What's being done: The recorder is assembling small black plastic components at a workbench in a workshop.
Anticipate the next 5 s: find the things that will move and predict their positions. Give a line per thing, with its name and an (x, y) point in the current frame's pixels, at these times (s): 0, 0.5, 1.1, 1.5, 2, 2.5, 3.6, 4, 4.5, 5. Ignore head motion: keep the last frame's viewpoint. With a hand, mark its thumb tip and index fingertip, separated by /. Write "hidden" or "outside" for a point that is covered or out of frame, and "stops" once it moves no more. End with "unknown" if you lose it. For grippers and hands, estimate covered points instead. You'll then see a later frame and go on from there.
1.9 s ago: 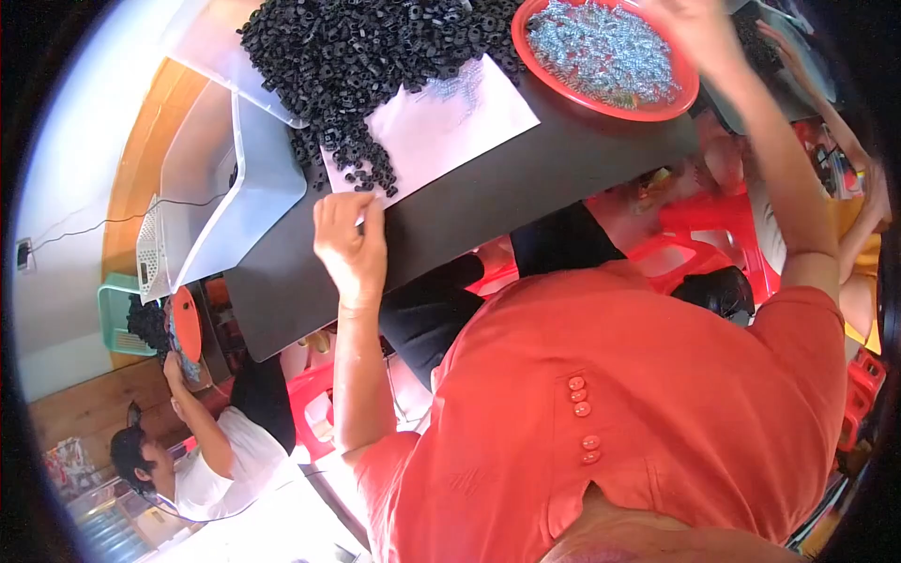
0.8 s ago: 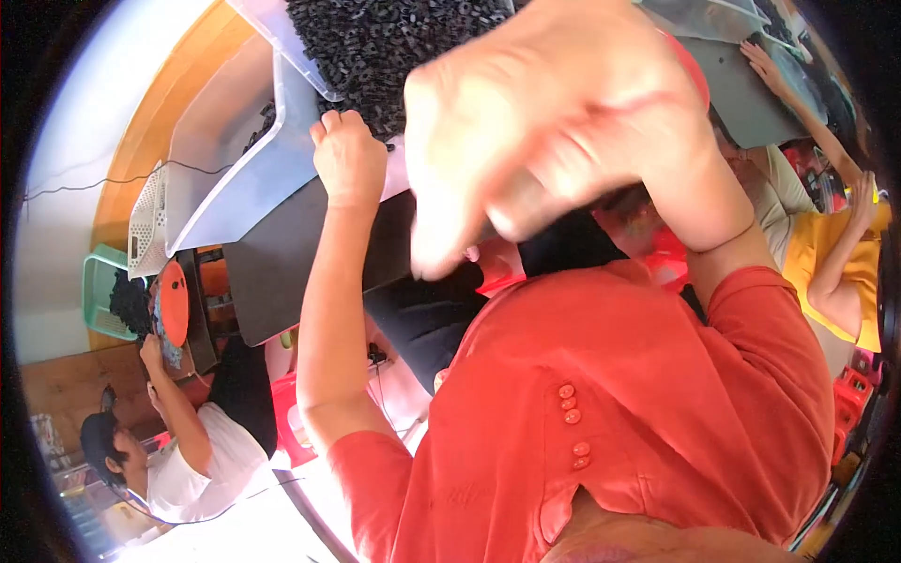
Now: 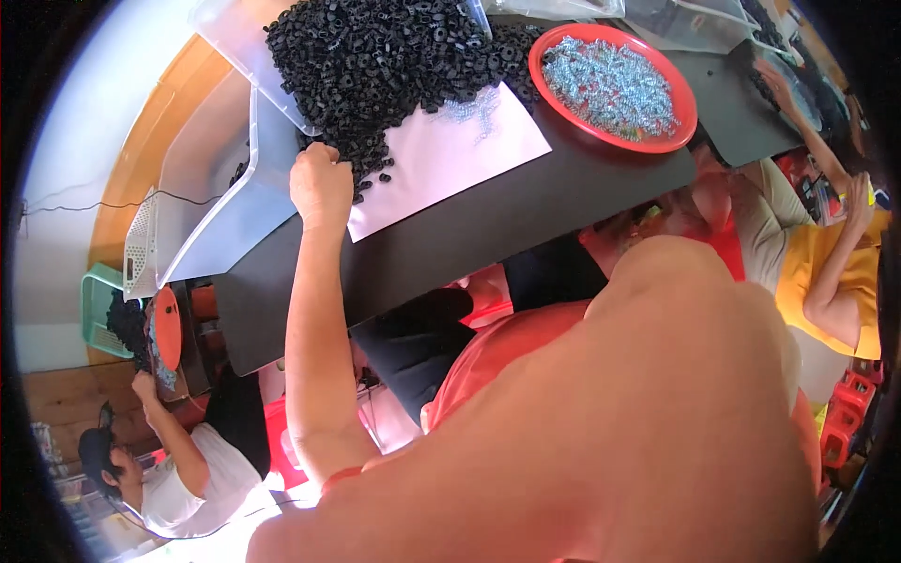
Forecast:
small black plastic clip half: hidden hidden (416, 160) (411, 151) (398, 145) (415, 156) (441, 169) (443, 169) (434, 167) (399, 157)
left hand: (338, 168)/(331, 161) (332, 155)/(332, 146) (415, 166)/(413, 153) (411, 154)/(407, 141) (383, 147)/(397, 137) (412, 161)/(415, 155) (440, 172)/(441, 172) (443, 174)/(444, 173) (431, 167)/(434, 167) (391, 158)/(394, 156)

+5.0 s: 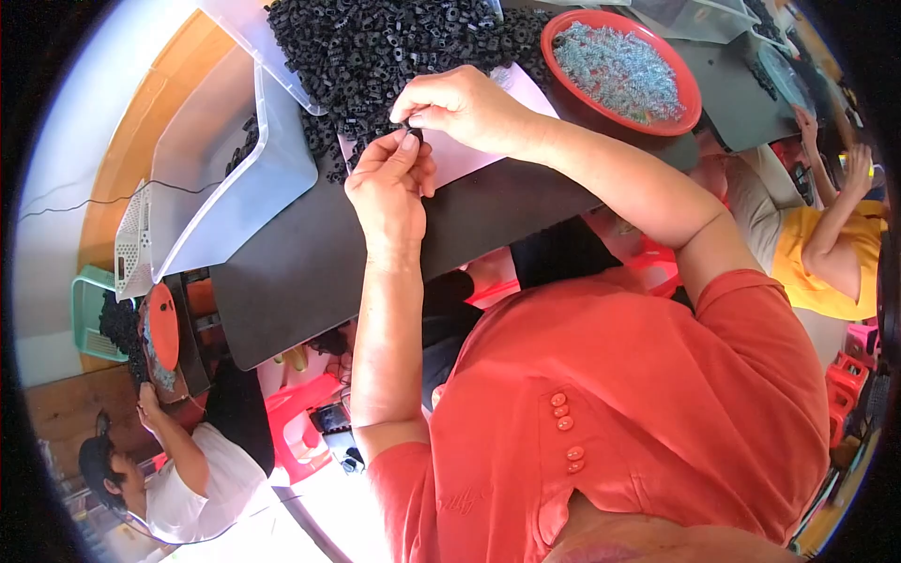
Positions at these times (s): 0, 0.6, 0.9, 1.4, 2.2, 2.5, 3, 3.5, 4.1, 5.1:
left hand: (407, 136)/(410, 134) (406, 137)/(411, 134) (403, 138)/(408, 135) (405, 137)/(409, 135) (409, 142)/(409, 134) (414, 143)/(414, 137) (414, 144)/(413, 139) (398, 138)/(399, 132) (350, 132)/(354, 137) (419, 126)/(410, 127)
right hand: (412, 120)/(404, 116) (411, 120)/(400, 123) (411, 118)/(401, 121) (413, 121)/(410, 119) (416, 125)/(415, 118) (422, 127)/(419, 123) (423, 136)/(422, 131) (419, 147)/(406, 125) (419, 130)/(400, 99) (450, 87)/(444, 82)

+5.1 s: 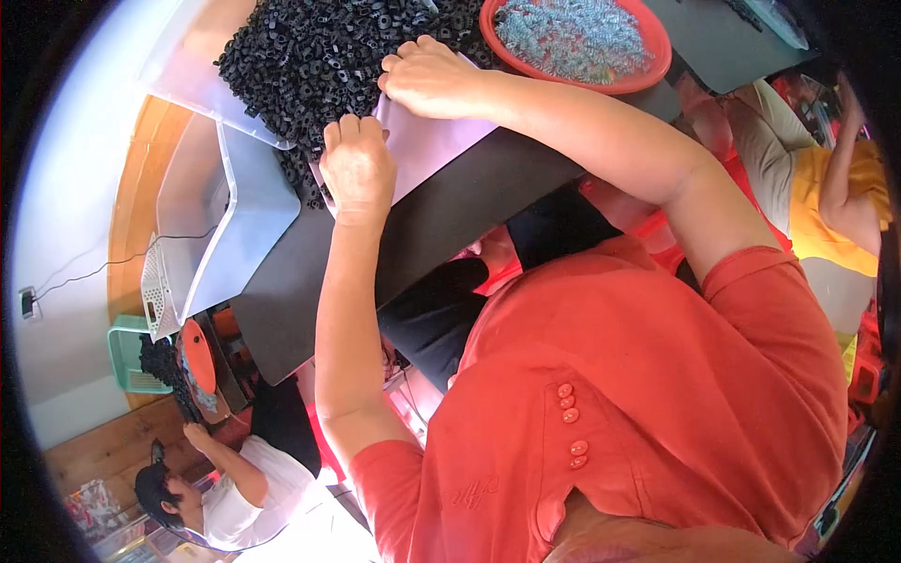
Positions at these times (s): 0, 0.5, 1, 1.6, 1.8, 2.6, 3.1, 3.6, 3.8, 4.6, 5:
small black plastic clip half: hidden hidden hidden hidden hidden (372, 187) (382, 185) (392, 184) (397, 183) (352, 210) (193, 301)
left hand: (382, 135)/(372, 139) (403, 155)/(394, 155) (395, 171)/(389, 163) (386, 188)/(375, 186) (385, 189)/(374, 187) (369, 190)/(366, 185) (383, 196)/(383, 196) (382, 200)/(381, 193) (389, 200)/(384, 191) (348, 214)/(342, 205) (196, 319)/(187, 293)
right hand: (405, 89)/(399, 85) (404, 99)/(392, 99) (415, 97)/(396, 100) (434, 107)/(422, 110) (426, 107)/(418, 108) (363, 173)/(363, 168) (395, 212)/(358, 201) unknown

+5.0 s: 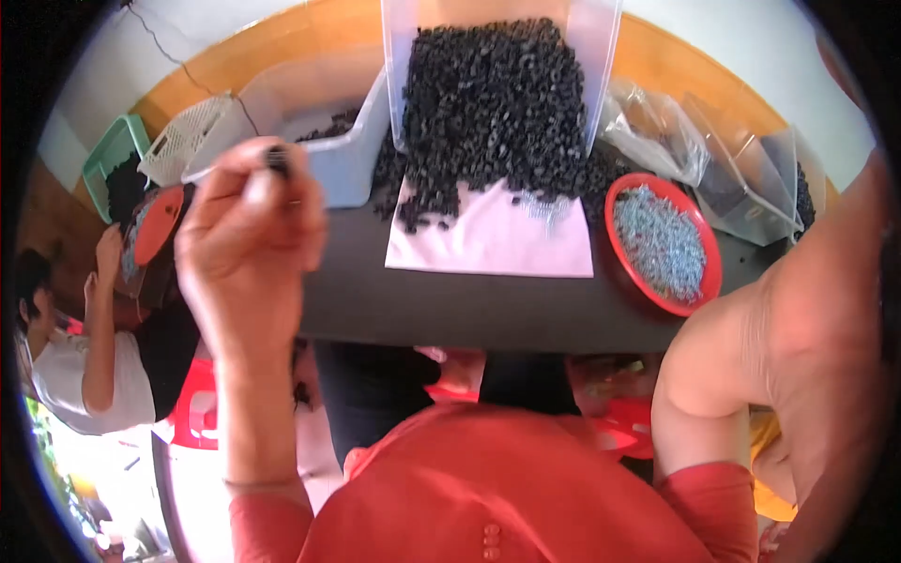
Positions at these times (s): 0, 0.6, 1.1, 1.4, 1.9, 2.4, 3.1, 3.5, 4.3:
small black plastic clip half: (277, 160) (442, 273) (440, 263) (445, 232) (470, 211) (468, 216) (466, 223) (469, 222) (458, 222)
left hand: (262, 178)/(279, 147) (437, 278)/(440, 271) (437, 268)/(440, 261) (442, 238)/(445, 232) (464, 214)/(467, 207) (464, 220)/(467, 213) (466, 226)/(467, 219) (468, 225)/(467, 218) (458, 228)/(457, 222)

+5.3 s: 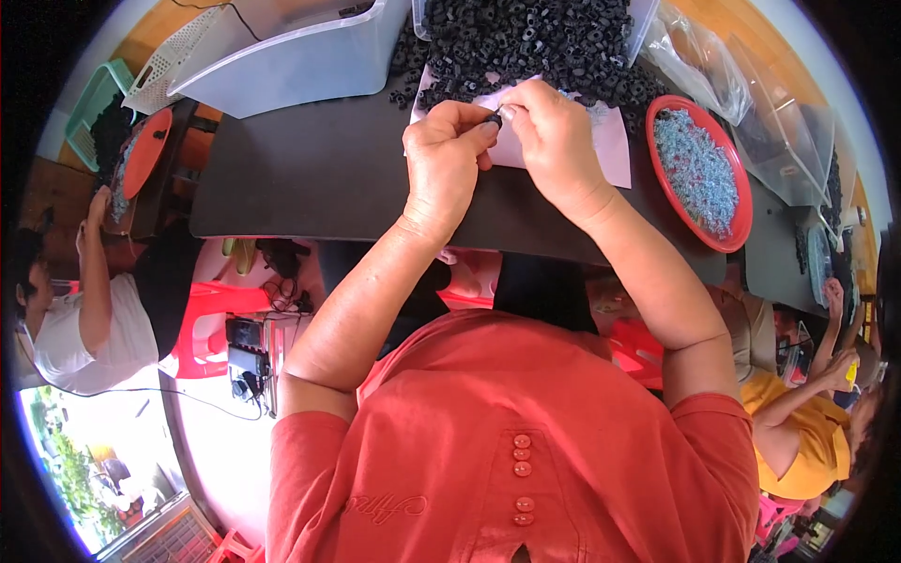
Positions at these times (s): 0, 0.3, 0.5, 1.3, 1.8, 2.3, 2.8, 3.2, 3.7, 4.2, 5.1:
right hand: (510, 107)/(514, 105) (513, 107)/(509, 113) (512, 107)/(511, 113) (509, 126)/(512, 116) (503, 118)/(498, 101) (506, 125)/(506, 97) (497, 126)/(500, 96) (499, 127)/(493, 91) (502, 111)/(500, 105) (509, 106)/(506, 114) (510, 116)/(507, 108)

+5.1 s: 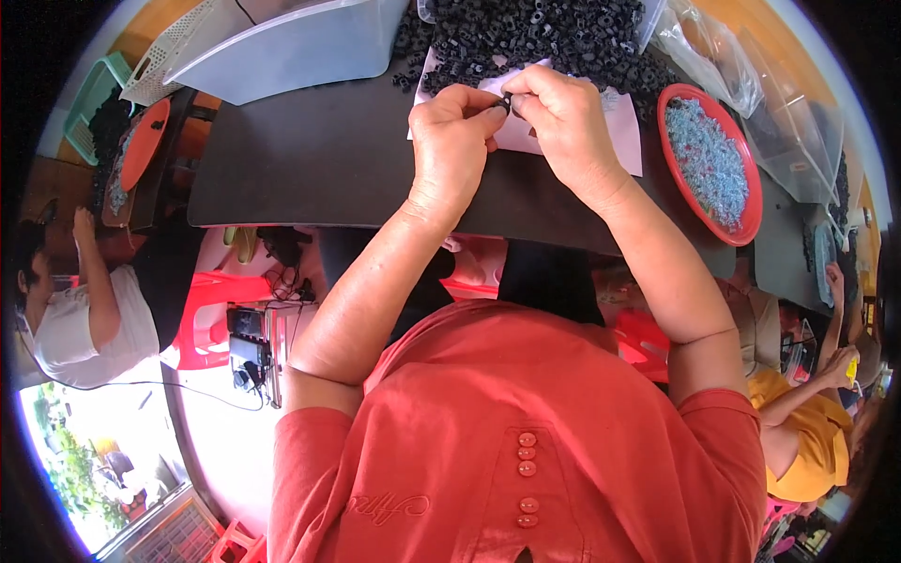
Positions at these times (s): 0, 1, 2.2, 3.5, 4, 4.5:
right hand: (518, 99)/(514, 91) (516, 100)/(512, 89) (519, 85)/(517, 87) (528, 83)/(524, 87) (519, 91)/(523, 91) (516, 90)/(509, 85)

